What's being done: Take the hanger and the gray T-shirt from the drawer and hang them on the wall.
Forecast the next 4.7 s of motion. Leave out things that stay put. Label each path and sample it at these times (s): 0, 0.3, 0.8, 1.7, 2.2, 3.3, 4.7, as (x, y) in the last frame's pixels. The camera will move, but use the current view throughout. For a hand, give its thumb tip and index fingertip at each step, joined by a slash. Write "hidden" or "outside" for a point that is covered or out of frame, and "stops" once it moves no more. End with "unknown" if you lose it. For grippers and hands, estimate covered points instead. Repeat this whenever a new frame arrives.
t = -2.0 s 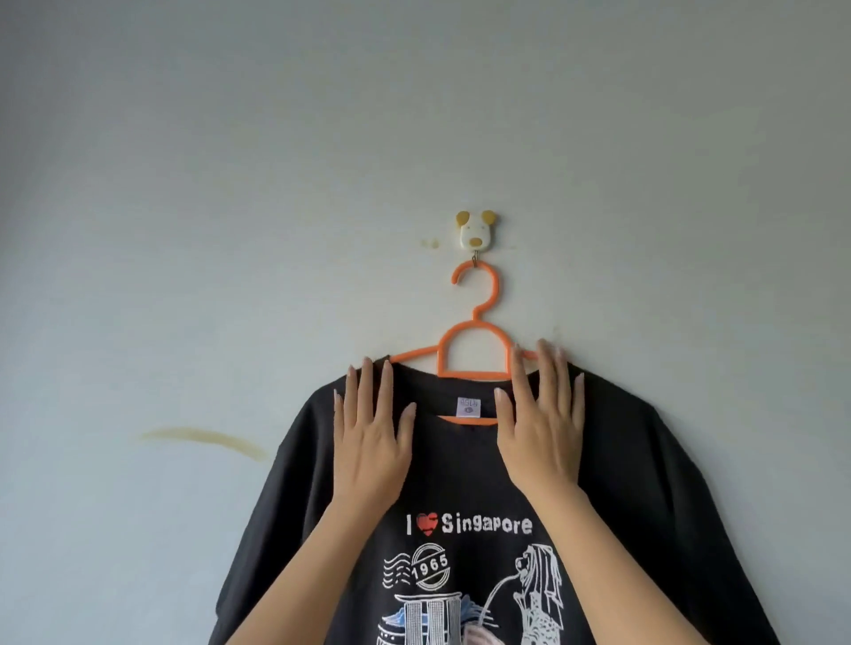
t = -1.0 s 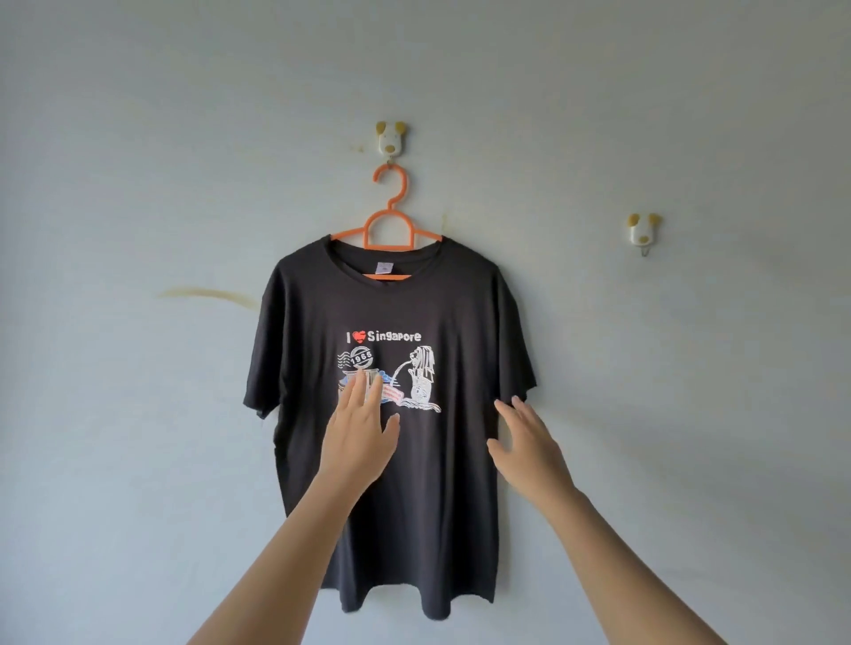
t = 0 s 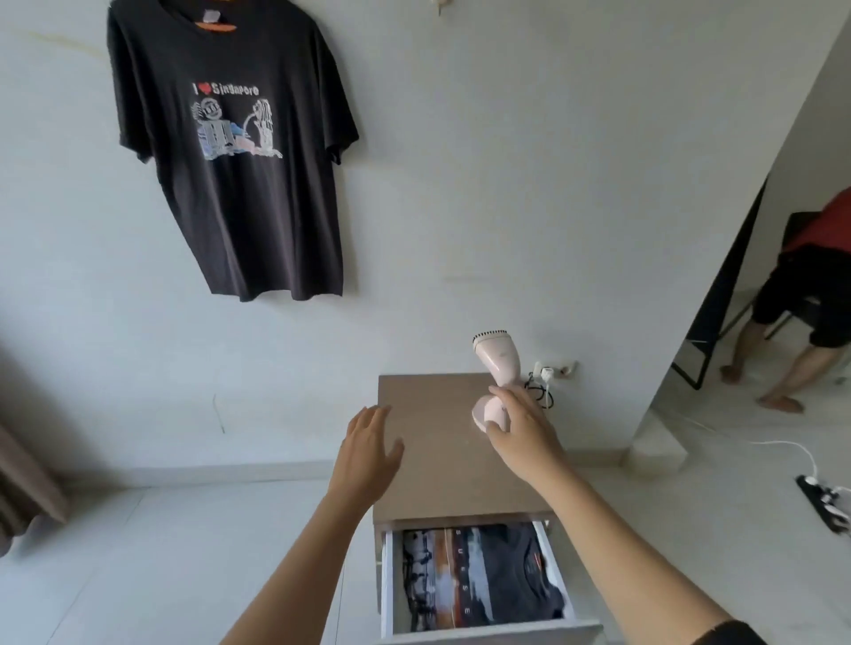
wood-front drawer with white interior: (485, 592) (485, 592) (483, 604) (470, 536) (464, 543) stops
wood-front drawer with white interior: hidden hidden hidden (470, 553) (467, 563) outside outside
left hand: (399, 430)/(386, 398) (434, 561)/(424, 529) (461, 642)/(454, 627) (437, 536)/(434, 531) (441, 567)/(436, 559) outside outside
right hand: (493, 419)/(491, 385) (530, 557)/(528, 523) outside/(508, 632) (487, 534)/(487, 527) (491, 562)/(487, 558) outside outside/(530, 638)

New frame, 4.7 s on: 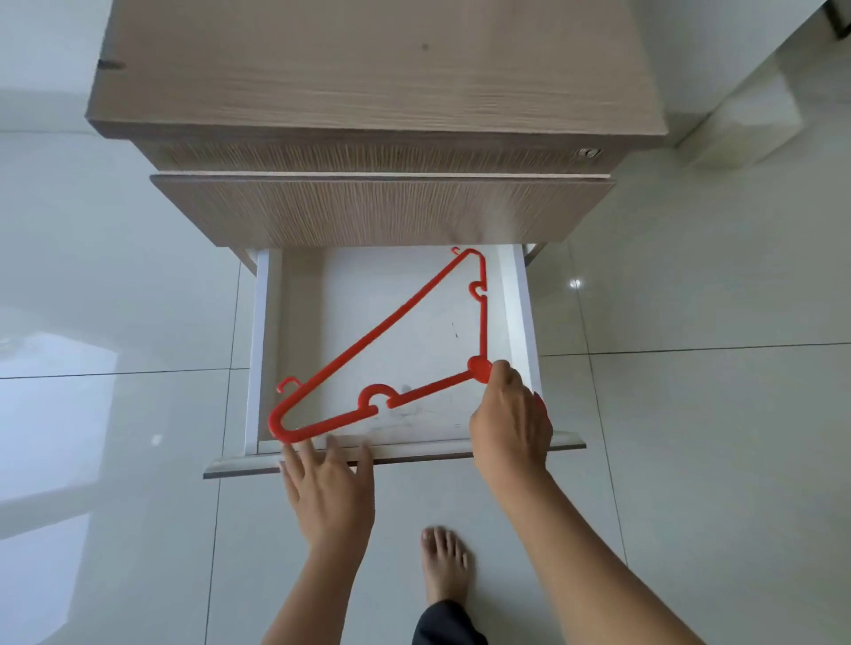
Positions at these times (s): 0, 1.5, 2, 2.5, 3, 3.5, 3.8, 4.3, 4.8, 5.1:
gray sunset T-shirt: (421, 257) (421, 257) (421, 257) (421, 257) (421, 257) (421, 257) (421, 257) (422, 296) (419, 297) (446, 288)
red plastic hanger: (432, 348) (537, 302) (524, 268) (516, 237) (519, 209) (496, 272) (515, 407) (516, 431) (511, 431) (496, 456)
wood-front drawer with white interior: (383, 209) (383, 209) (383, 209) (383, 209) (392, 155) (371, 139) (312, 272) hidden hidden hidden
wood-front drawer with white interior: (395, 379) (391, 282) (392, 263) (395, 236) (395, 236) hidden hidden hidden hidden hidden
left hand: (363, 439)/(328, 431) (330, 293)/(295, 299) (320, 254)/(315, 257) (307, 216)/(294, 222) (293, 175)/(290, 169) (290, 247)/(289, 251) (278, 398)/(196, 410) (315, 347)/(284, 333) (295, 335)/(306, 344) (361, 223)/(371, 220)
right hand: (502, 387)/(496, 369) (458, 308)/(456, 297) (450, 269)/(454, 258) (443, 240)/(442, 231) (452, 174)/(449, 192) (454, 240)/(452, 252) (469, 384)/(465, 386) (464, 410)/(462, 417) (452, 414)/(464, 416) (448, 445)/(458, 429)

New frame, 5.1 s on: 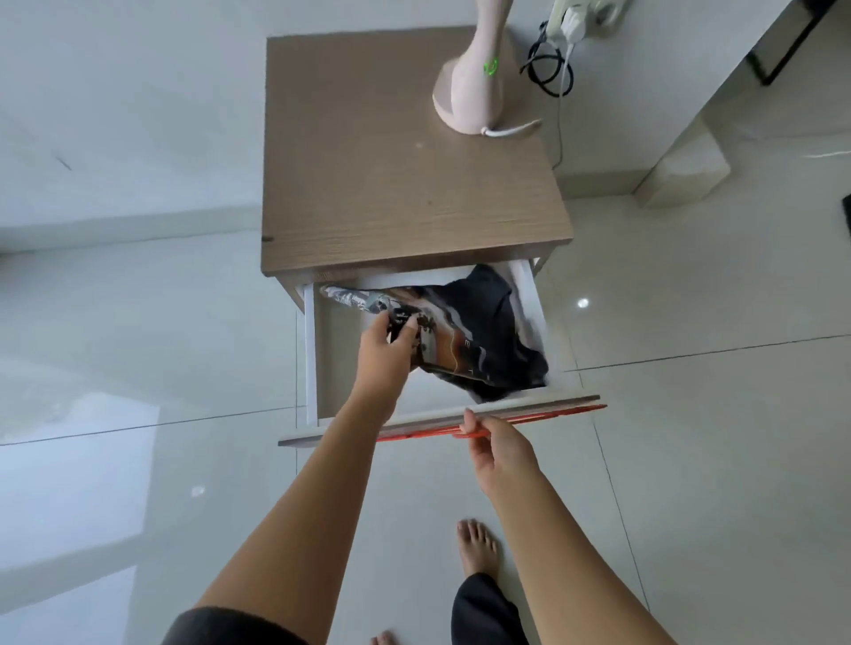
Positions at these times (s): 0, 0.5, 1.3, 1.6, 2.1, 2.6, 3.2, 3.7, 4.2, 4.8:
gray sunset T-shirt: (456, 332) (427, 177) hidden hidden hidden hidden hidden hidden hidden outside
red plastic hanger: (489, 424) (580, 319) hidden hidden hidden hidden hidden hidden hidden hidden
right hand: (464, 422)/(469, 414) (623, 233)/(431, 289) unknown

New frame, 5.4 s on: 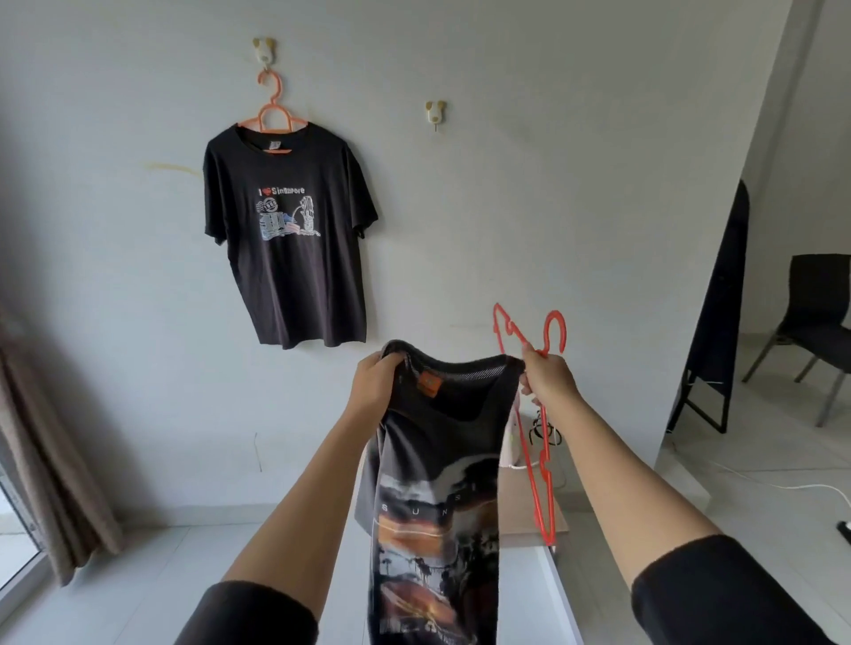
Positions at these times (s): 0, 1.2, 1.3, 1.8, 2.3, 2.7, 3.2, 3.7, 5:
gray sunset T-shirt: (439, 503) (377, 543) (373, 546) (374, 522) (425, 518) (409, 515) (387, 510) (409, 543) (394, 547)
red plastic hanger: (532, 406) (455, 419) (458, 407) (452, 363) (470, 385) (471, 369) (449, 396) (462, 409) (450, 405)
left hand: (399, 358)/(406, 363) (374, 407)/(380, 419) (375, 411)/(379, 422) (402, 400)/(406, 414) (359, 355)/(364, 363) (385, 363)/(398, 363) (379, 350)/(383, 360) (348, 391)/(358, 382) (330, 374)/(338, 365)
right hand: (526, 343)/(515, 367) (488, 387)/(485, 407) (492, 380)/(484, 397) (501, 352)/(484, 367) (528, 365)/(508, 390) (536, 348)/(514, 364) (516, 385)/(489, 400) (529, 382)/(499, 407) (519, 376)/(490, 403)

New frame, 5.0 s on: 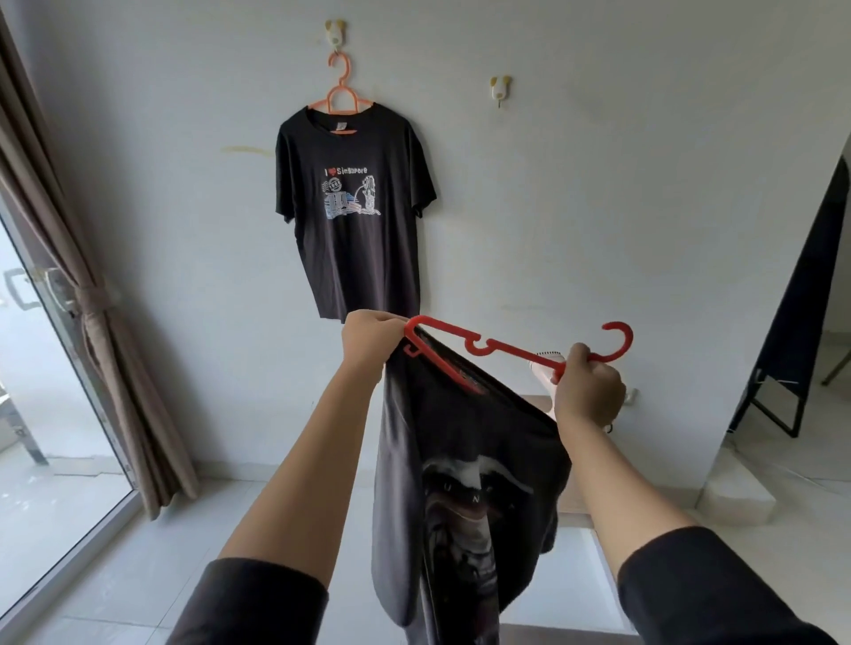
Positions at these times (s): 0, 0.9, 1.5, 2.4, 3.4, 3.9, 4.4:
gray sunset T-shirt: (465, 495) (470, 492) (481, 497) (489, 519) (518, 502) (537, 505) (510, 501)
red plastic hanger: (519, 372) (514, 368) (521, 367) (545, 377) (546, 338) (522, 332) (501, 324)
left hand: (408, 336)/(416, 328) (394, 334)/(395, 331) (365, 339)/(377, 342) (469, 359)/(456, 358) (395, 334)/(399, 338) (449, 338)/(445, 353) (441, 322)/(430, 340)
right hand: (590, 347)/(560, 372) (573, 345)/(565, 370) (563, 339)/(558, 369) (556, 321)/(550, 352) (602, 336)/(593, 349) (580, 315)/(575, 337) (562, 309)/(560, 322)

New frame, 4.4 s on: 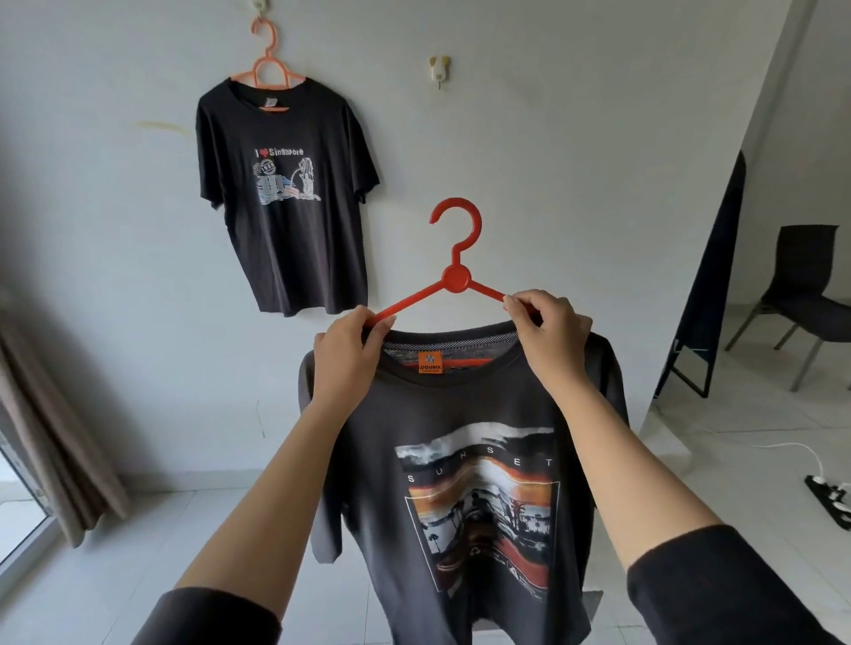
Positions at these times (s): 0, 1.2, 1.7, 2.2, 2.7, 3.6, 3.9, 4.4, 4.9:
orange plastic hanger: (270, 73) (270, 73) (270, 73) (270, 73) (270, 73) (271, 81) (270, 75) (318, 70) (430, 125)
gray sunset T-shirt: (468, 489) (347, 314) (302, 192) (259, 151) (268, 153) (277, 149) (275, 145) (308, 140) (411, 181)
red plastic hanger: (452, 313) (330, 163) (284, 90) (262, 74) (273, 82) (273, 77) (272, 72) (320, 67) (432, 121)
left hand: (391, 314)/(381, 332) (271, 160)/(266, 169) (235, 87)/(227, 88) (218, 80)/(217, 70) (227, 93)/(231, 81) (238, 78)/(231, 84) (231, 71)/(228, 81) (277, 62)/(275, 70) (393, 118)/(390, 122)
right hand: (510, 295)/(509, 308) (389, 164)/(392, 162) (331, 91)/(328, 85) (296, 75)/(293, 74) (303, 84)/(298, 82) (290, 69)/(302, 72) (291, 64)/(298, 69) (338, 59)/(343, 66) (449, 113)/(450, 121)

